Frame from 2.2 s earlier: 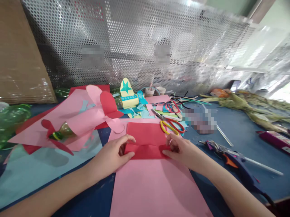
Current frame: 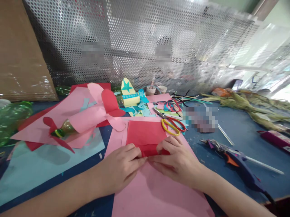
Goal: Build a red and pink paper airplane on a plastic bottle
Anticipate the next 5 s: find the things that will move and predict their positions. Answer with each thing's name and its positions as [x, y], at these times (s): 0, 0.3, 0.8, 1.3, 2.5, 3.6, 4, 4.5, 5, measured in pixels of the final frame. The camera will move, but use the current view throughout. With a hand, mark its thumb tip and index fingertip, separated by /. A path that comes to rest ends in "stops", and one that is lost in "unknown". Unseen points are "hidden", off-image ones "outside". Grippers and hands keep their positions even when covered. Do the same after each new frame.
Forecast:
left hand: [139, 164]/[147, 165] [135, 157]/[141, 138] [134, 150]/[134, 133] [133, 153]/[130, 143] [132, 147]/[140, 146] [129, 158]/[134, 162] [131, 151]/[122, 164] [130, 149]/[121, 161] [129, 146]/[117, 158]
right hand: [154, 161]/[148, 159] [158, 152]/[155, 139] [157, 154]/[157, 146] [159, 152]/[157, 146] [164, 144]/[165, 145] [159, 157]/[156, 159] [177, 155]/[176, 162] [167, 147]/[167, 148] [166, 148]/[164, 139]

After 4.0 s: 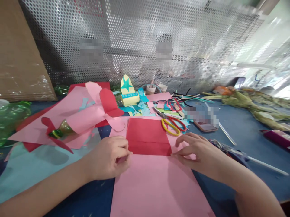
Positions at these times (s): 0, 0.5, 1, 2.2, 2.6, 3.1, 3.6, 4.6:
red paper sheet: [148, 136] [146, 135] [146, 137] [144, 135] [150, 155] [141, 123] [133, 97] [128, 96]
scissors with red and yellow handles: [170, 122] [170, 122] [170, 122] [174, 124] [169, 125] [187, 116] [192, 144] [180, 147]
left hand: [130, 152]/[121, 165] [129, 149]/[120, 162] [128, 146]/[116, 159] [128, 143]/[116, 115] [136, 150]/[138, 138] [134, 136]/[133, 130] [147, 107]/[145, 100] [142, 98]/[143, 96]
right hand: [178, 156]/[177, 162] [167, 147]/[167, 149] [166, 148]/[164, 139] [175, 130]/[169, 124] [172, 130]/[176, 129] [183, 122]/[178, 122] [212, 137]/[175, 153] [195, 133]/[175, 174]

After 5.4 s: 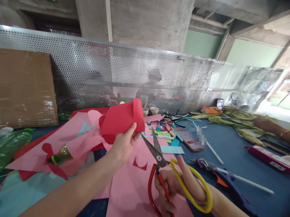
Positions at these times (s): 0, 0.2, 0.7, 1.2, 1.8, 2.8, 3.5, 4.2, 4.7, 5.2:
red paper sheet: [123, 119] [124, 119] [127, 120] [126, 120] [130, 118] [131, 123] [130, 122] [135, 125] stops
scissors with red and yellow handles: [164, 166] [164, 165] [167, 161] [167, 161] [168, 161] [169, 160] stops
left hand: [135, 123]/[135, 121] [136, 123]/[136, 122] [142, 128]/[140, 126] [144, 129]/[147, 129] [149, 133]/[152, 132] [153, 136]/[154, 136] [152, 135]/[155, 136] [154, 139]/[157, 141] stops
right hand: [177, 154]/[163, 195] [178, 153]/[164, 193] [179, 150]/[161, 183] [181, 157]/[162, 181] [179, 157]/[161, 177] [186, 153]/[166, 180] [186, 154]/[168, 181] [187, 156]/[166, 178] [186, 154]/[166, 175] [182, 154]/[166, 177]

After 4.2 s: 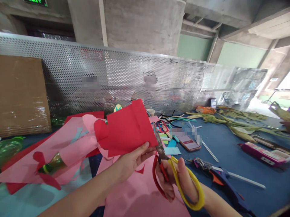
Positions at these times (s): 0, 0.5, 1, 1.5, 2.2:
left hand: [149, 142]/[152, 144] [150, 143]/[153, 144] [149, 143]/[153, 145] [152, 147]/[157, 147] [152, 147]/[157, 148]
right hand: [182, 157]/[163, 181] [180, 155]/[162, 177] [177, 155]/[163, 180] [182, 153]/[163, 180] [178, 153]/[162, 177]

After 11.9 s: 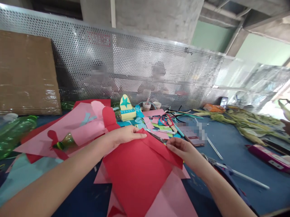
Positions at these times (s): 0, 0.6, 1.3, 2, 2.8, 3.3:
red paper sheet: [137, 172] [146, 125] stops
folded red paper strip: [161, 148] [160, 162] [162, 183] [162, 181] [152, 172] [157, 190]
white marker with green end: hidden hidden hidden [166, 135] [178, 145] [165, 150]
left hand: [151, 137]/[144, 141] [141, 133]/[147, 125] [166, 202]/[160, 175] [163, 198]/[160, 174] outside/[155, 181] outside/[162, 187]
right hand: [167, 144]/[168, 145] [161, 156]/[158, 159] [169, 141]/[164, 136] [165, 131]/[160, 131] [174, 132]/[168, 140] [157, 146]/[161, 148]

